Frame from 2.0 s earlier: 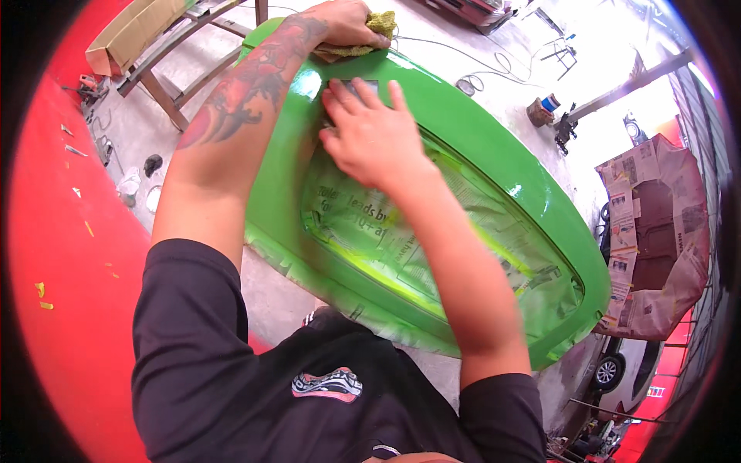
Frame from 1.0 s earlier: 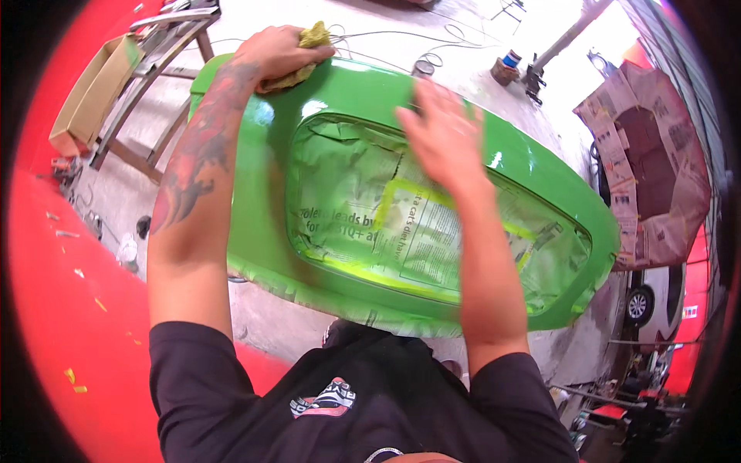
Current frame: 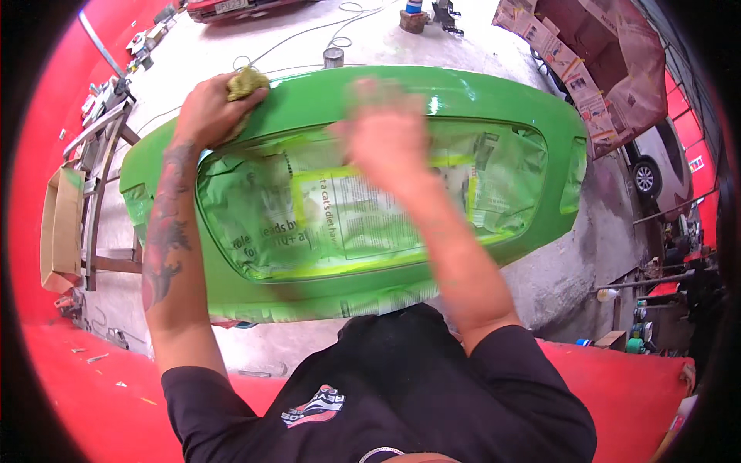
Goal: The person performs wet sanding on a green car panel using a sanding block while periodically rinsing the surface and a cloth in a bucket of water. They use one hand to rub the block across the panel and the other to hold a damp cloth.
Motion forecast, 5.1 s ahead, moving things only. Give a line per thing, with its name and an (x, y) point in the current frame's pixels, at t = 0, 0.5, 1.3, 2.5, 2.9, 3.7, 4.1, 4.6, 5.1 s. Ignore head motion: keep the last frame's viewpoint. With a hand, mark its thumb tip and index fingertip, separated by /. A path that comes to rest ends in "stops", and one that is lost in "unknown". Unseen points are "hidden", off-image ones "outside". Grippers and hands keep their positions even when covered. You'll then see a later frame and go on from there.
yellow-green cloth: (245, 86) (320, 68) (373, 63) (364, 65) (361, 67) (370, 65) (355, 64) (273, 68) (267, 66)
dark sanding block: hidden hidden (537, 147) (557, 121) (544, 107) (549, 116) (420, 103) (361, 123) (543, 176)
left hand: (262, 92)/(246, 85) (339, 81)/(316, 66) (391, 72)/(365, 54) (377, 71)/(365, 57) (374, 73)/(361, 58) (385, 73)/(363, 58) (365, 71)/(343, 56) (293, 71)/(273, 64) (285, 71)/(268, 63)
right hand: (338, 124)/(362, 86) (468, 112)/(490, 94) (525, 144)/(537, 131) (551, 111)/(559, 108) (539, 99)/(544, 94) (524, 105)/(532, 95) (402, 133)/(413, 92) (358, 157)/(362, 110) (525, 176)/(545, 159)

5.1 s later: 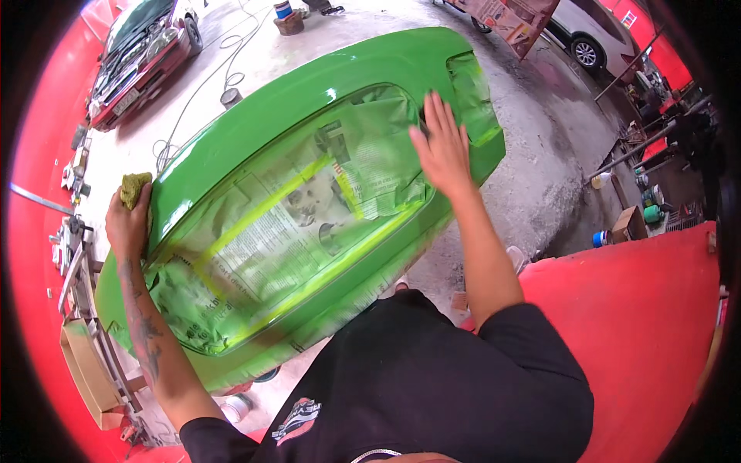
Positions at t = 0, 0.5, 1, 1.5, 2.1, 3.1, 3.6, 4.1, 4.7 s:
yellow-green cloth: (134, 189) (129, 196) (125, 196) (210, 106) (217, 92) stops
dark sanding block: (433, 119) (425, 121) (443, 155) (431, 157) (442, 171) (432, 90) (445, 155) (450, 182) (492, 151)
left hand: (146, 185)/(136, 183) (142, 189)/(135, 185) (138, 190)/(130, 187) (226, 106)/(207, 99) (236, 92)/(222, 89) (238, 91)/(225, 90) (233, 94)/(220, 95) stops
right hand: (410, 132)/(428, 100) (402, 143)/(418, 102) (417, 177)/(440, 137) (406, 185)/(427, 141) (413, 182)/(438, 148) (400, 95)/(425, 74) (421, 170)/(448, 138) (427, 194)/(452, 164) (465, 155)/(489, 141)

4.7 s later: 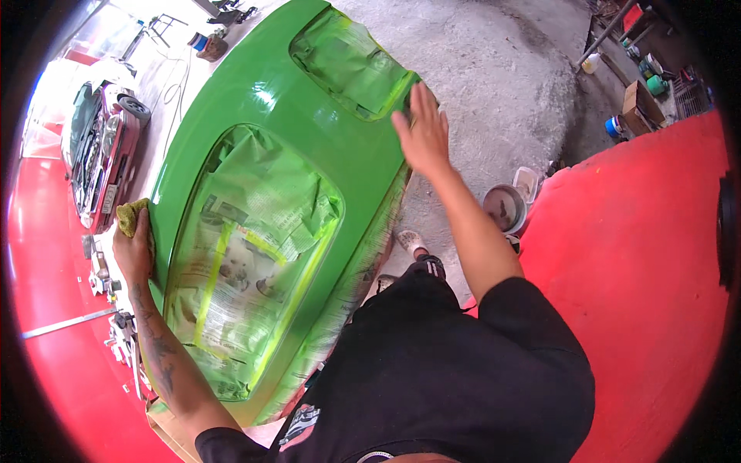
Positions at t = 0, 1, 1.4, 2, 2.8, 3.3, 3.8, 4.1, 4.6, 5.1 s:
yellow-green cloth: (130, 216) (130, 217) (132, 216) (133, 215) (130, 292) (199, 431) (250, 428) (249, 427) (252, 424) (255, 427)
dark sanding block: (418, 102) (405, 161) (376, 206) (266, 83) (163, 268) (157, 304) (158, 351) (166, 365) (185, 385) (186, 386)
left hand: (143, 210)/(137, 209) (141, 212)/(138, 210) (143, 211)/(136, 212) (145, 211)/(138, 211) (141, 300)/(131, 303) (197, 426)/(195, 425) (251, 426)/(243, 422) (251, 428)/(241, 419) (255, 427)/(247, 417) (258, 427)/(250, 419)
right hand: (386, 124)/(411, 90) (381, 208)/(385, 162) (366, 251)/(358, 205) (247, 127)/(244, 76) (179, 293)/(151, 266) (174, 323)/(150, 299) (176, 365)/(153, 348) (190, 377)/(165, 365) (206, 394)/(181, 384) (203, 393)/(178, 383)

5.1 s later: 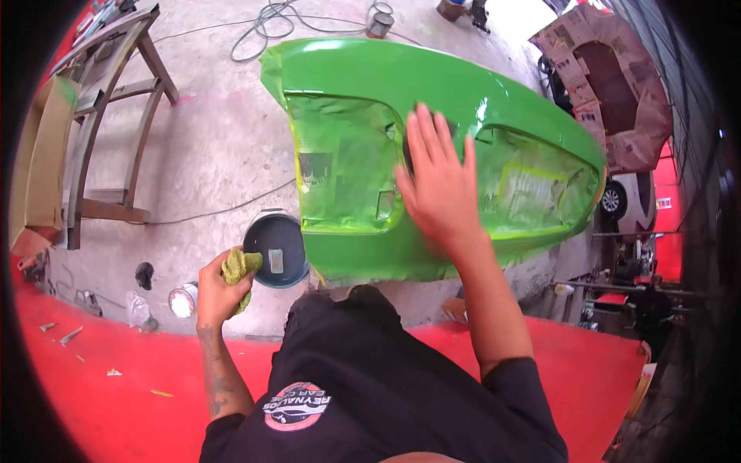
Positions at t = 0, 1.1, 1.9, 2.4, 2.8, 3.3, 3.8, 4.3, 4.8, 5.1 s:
yellow-green cloth: (240, 269) (282, 278) (308, 284) (308, 285) (309, 287) (303, 283) (304, 280) (256, 267) (178, 249) (251, 256)
dark sanding block: (426, 137) (468, 139) (451, 93) (317, 62) (440, 70) (410, 69) (371, 71) (319, 77) (245, 267) (285, 299)
left hand: (250, 273)/(242, 250) (291, 289)/(284, 246) (310, 299)/(299, 245) unknown
right hand: (398, 165)/(411, 114) (455, 159)/(475, 120) (403, 106)/(427, 71) (280, 83)/(303, 43) (417, 73)/(440, 50) (479, 102)/(497, 80) (446, 81)/(453, 56) (320, 113)/(308, 65) (239, 275)/(245, 251) (278, 301)/(287, 290)

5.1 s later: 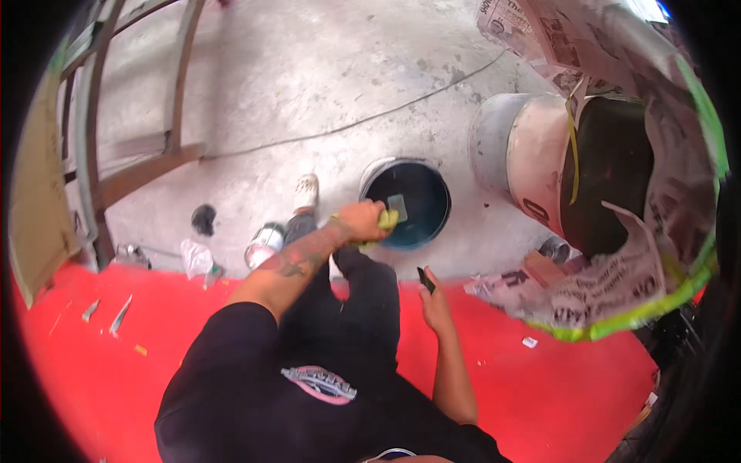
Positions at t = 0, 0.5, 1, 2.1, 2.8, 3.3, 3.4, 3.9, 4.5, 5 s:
yellow-green cloth: (384, 220) (398, 215) (410, 211) outside hidden hidden hidden hidden (707, 252) (709, 247)
dark sanding block: (426, 280) hidden hidden (456, 201) (421, 212) (289, 121) (271, 89) (532, 73) (689, 186) (698, 219)
left hand: (385, 235)/(379, 216) (389, 215)/(390, 208) (410, 224)/(406, 207) outside unknown
right hand: (421, 284)/(427, 266) (387, 219)/(396, 208) (409, 220)/(405, 216) (453, 197)/(452, 202) (408, 196)/(399, 206) (312, 118)/(295, 121) (297, 96)/(283, 98) (562, 69)/(514, 134) (682, 187)/(693, 213) (691, 204)/(703, 232)

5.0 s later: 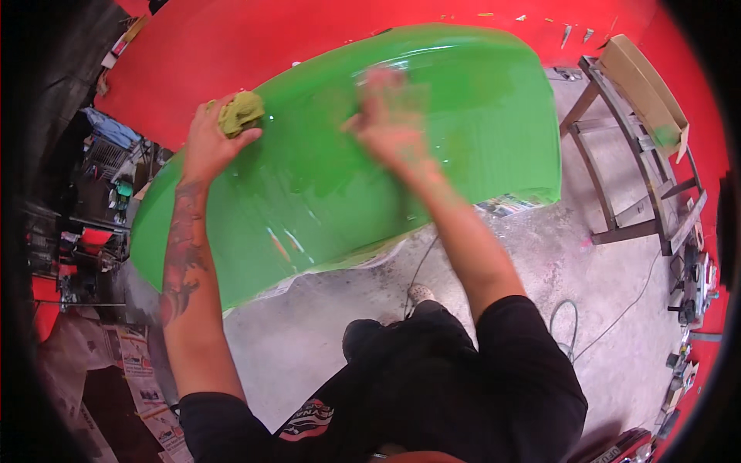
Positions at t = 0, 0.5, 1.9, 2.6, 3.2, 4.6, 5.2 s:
yellow-green cloth: (240, 113) (275, 92) (298, 85) (243, 98) (235, 107) (266, 80) (268, 85)
dark sanding block: (382, 90) (345, 166) (369, 161) (251, 166) (370, 154) (404, 172) (404, 119)
left hand: (256, 125)/(237, 93) (287, 108)/(277, 68) (295, 96)/(302, 62) (249, 108)/(243, 88) (251, 124)/(239, 92) (275, 90)/(268, 59) (282, 95)/(276, 63)
right hand: (355, 121)/(377, 77) (321, 185)/(343, 148) (321, 178)/(348, 142) (246, 180)/(249, 143) (349, 164)/(377, 128) (387, 172)/(426, 147) (383, 132)/(416, 96)

